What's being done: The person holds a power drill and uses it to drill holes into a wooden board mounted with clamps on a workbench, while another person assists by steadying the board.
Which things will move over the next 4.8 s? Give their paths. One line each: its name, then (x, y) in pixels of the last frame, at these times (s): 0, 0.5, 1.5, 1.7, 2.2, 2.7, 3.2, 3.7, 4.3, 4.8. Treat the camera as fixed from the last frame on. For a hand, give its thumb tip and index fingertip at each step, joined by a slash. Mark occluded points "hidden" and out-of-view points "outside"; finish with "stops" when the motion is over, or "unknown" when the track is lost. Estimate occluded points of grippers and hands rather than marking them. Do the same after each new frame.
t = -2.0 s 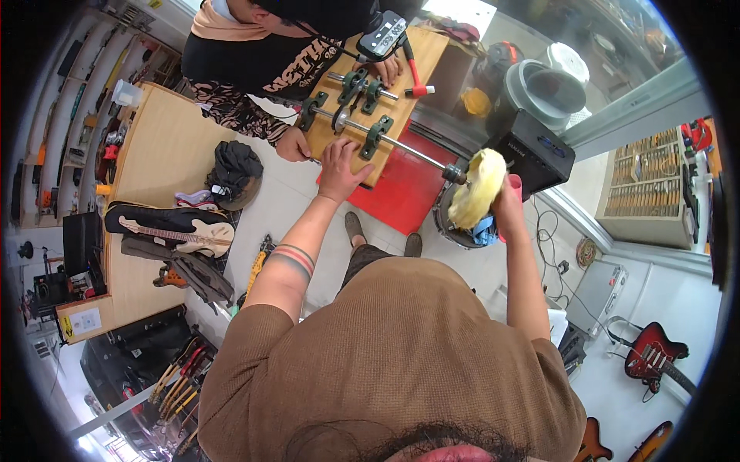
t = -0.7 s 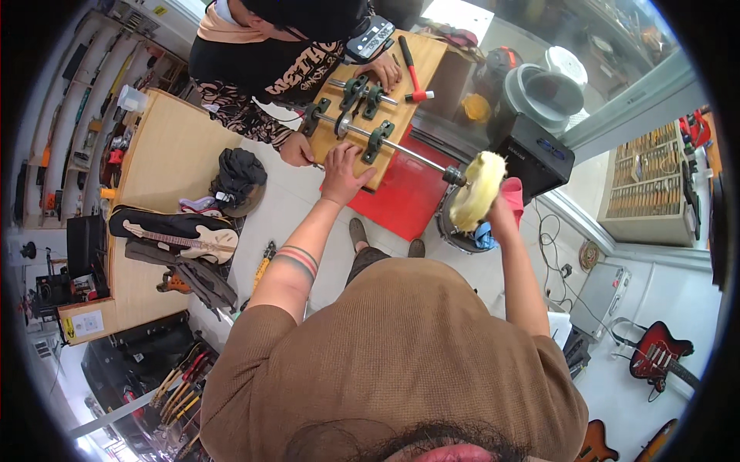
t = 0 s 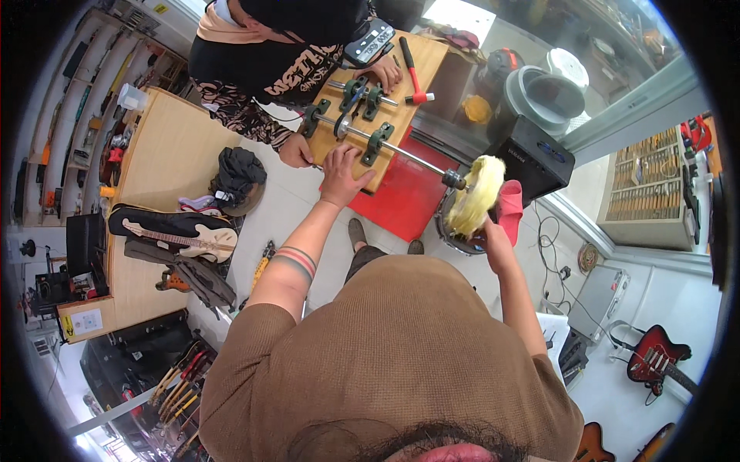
right hand: (486, 213)/(470, 220) (497, 188)/(477, 189) (510, 210)/(478, 209) (521, 180)/(496, 173) (498, 216)/(475, 226) (477, 289)/(482, 294) (465, 288)/(465, 288) (406, 328)/(407, 325) (398, 301)/(401, 300) (342, 284)/(343, 284)

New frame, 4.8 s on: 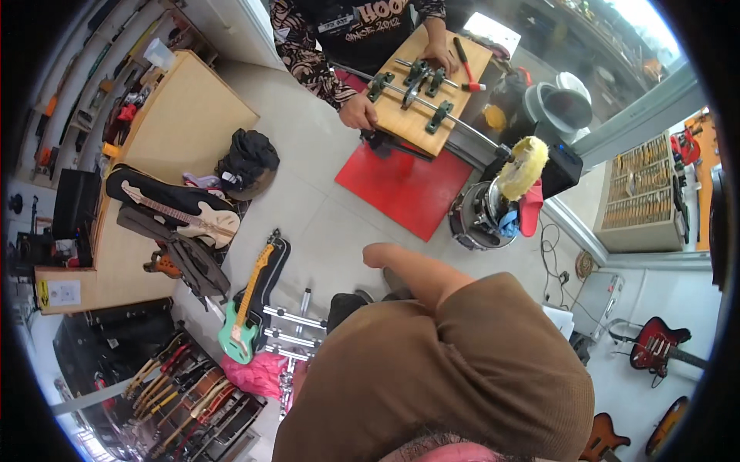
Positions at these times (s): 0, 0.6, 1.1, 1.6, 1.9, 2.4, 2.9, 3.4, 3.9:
yellow buffing wheel on a steel shaft: (523, 167) (523, 167) (529, 169) (532, 181) (533, 181) (531, 170) (531, 208) (528, 180) (518, 182)
left hand: (315, 359)/(317, 364) (248, 256)/(246, 255) (357, 77)/(366, 73) (364, 85)/(364, 86) (365, 84)/(364, 86) (364, 83)/(366, 80) (298, 229)/(299, 228) (325, 236)/(325, 234) (305, 320)/(301, 321)
right hand: (374, 263)/(372, 265) (432, 263)/(434, 265) (483, 142)/(485, 130) (481, 136)/(484, 150) (482, 137)/(486, 150) (483, 136)/(489, 133) (532, 183)/(536, 177) (572, 173)/(543, 161) (561, 184)/(537, 174)

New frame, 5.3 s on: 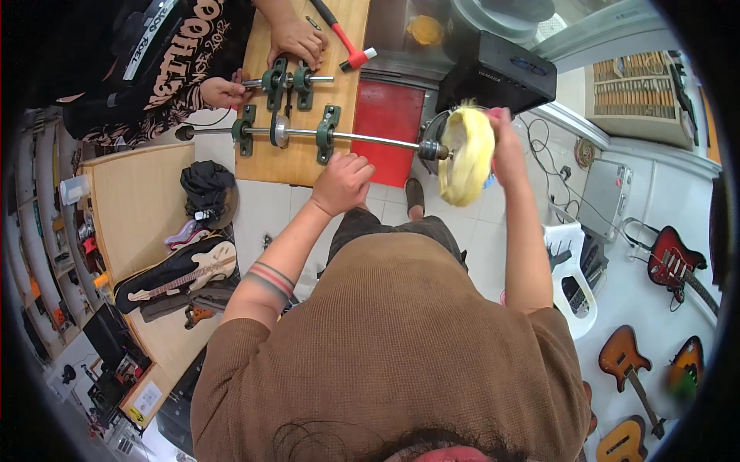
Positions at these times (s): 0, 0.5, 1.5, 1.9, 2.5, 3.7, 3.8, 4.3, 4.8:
left hand: (364, 180)/(369, 173) (364, 180)/(369, 171) (368, 180)/(369, 175) (366, 179)/(368, 173) (279, 128)/(271, 111) (277, 135)/(274, 120) (281, 144)/(278, 132) (308, 182)/(308, 173) (331, 226)/(329, 215)
right hand: (497, 119)/(476, 121) (513, 125)/(480, 120) (502, 179)/(474, 182) (487, 146)/(469, 146) (488, 181)/(462, 189) (499, 169)/(470, 179) (511, 150)/(475, 154) (485, 171)/(458, 182) (475, 155)/(452, 164)

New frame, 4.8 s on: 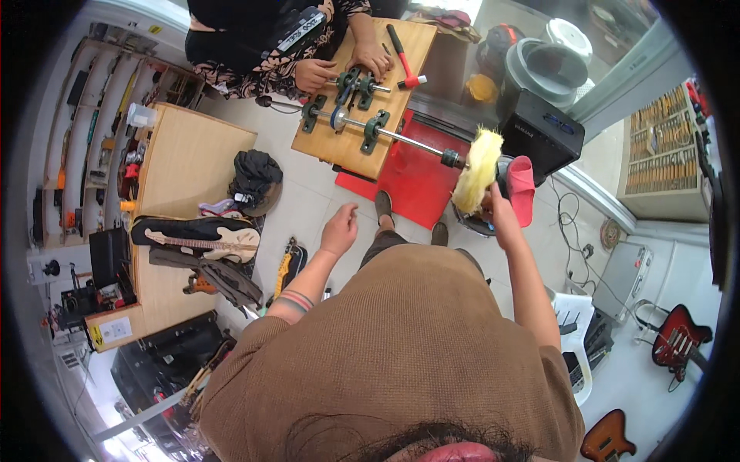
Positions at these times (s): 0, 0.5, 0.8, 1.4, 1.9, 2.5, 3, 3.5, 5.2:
left hand: (355, 219)/(357, 208) (346, 284)/(344, 282) (347, 288)/(348, 283) (337, 349)/(337, 347) (334, 329)/(335, 325) (340, 308)/(340, 304) (344, 308)/(342, 304) (369, 242)/(369, 236) (339, 115)/(335, 99)
right hand: (496, 185)/(476, 194) (513, 157)/(489, 156) (500, 210)/(474, 210) (472, 329)/(478, 328) (427, 294)/(431, 291) (474, 328)/(476, 327) (506, 201)/(503, 191) (498, 257)/(497, 259) (503, 257)/(499, 258)

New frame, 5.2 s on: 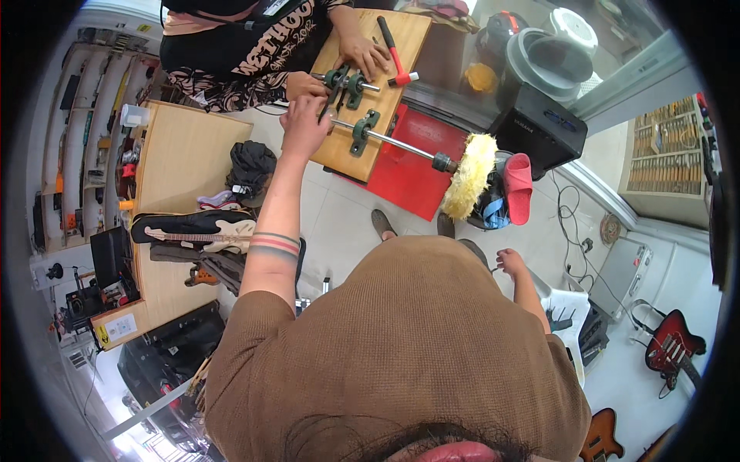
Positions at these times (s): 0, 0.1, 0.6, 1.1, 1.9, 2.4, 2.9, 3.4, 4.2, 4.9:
teal cordless power drill: (558, 323) (558, 323) (558, 323) (558, 323) (558, 323) (558, 323) (558, 323) (551, 323) (521, 323) (291, 355)
left hand: (327, 116)/(323, 99) (324, 120)/(320, 103) (282, 156)/(279, 141) (222, 164)/(217, 151) (254, 156)/(252, 138) (269, 159)/(267, 141) (353, 228)/(363, 218) (459, 342)/(468, 336) (430, 366)/(434, 354) (312, 355)/(290, 331)
right hand: (498, 252)/(495, 253) (499, 254)/(496, 255) (493, 256)/(492, 258) (411, 245)/(425, 249) (383, 111)/(391, 108) (427, 265)/(434, 264) (431, 348)/(430, 351) (534, 322)/(543, 319) (518, 317)/(526, 315) (286, 331)/(291, 336)

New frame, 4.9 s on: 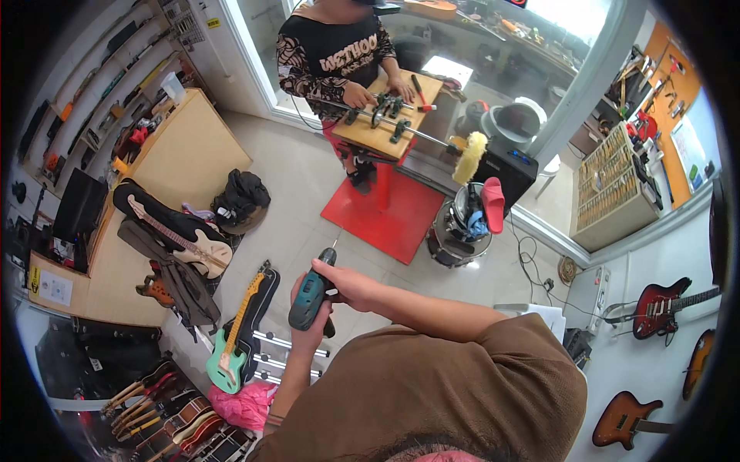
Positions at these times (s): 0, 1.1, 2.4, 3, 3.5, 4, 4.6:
teal cordless power drill: (311, 293) (261, 136) (303, 76) (379, 43) (390, 52) stops
left hand: (329, 307)/(307, 278) (264, 168)/(263, 142) (295, 106)/(306, 86) (365, 63)/(382, 61) (376, 69)/(392, 69) stops
right hand: (317, 257)/(309, 279) (367, 128)/(377, 117) (377, 115)/(391, 104) (375, 116)/(382, 109) stops

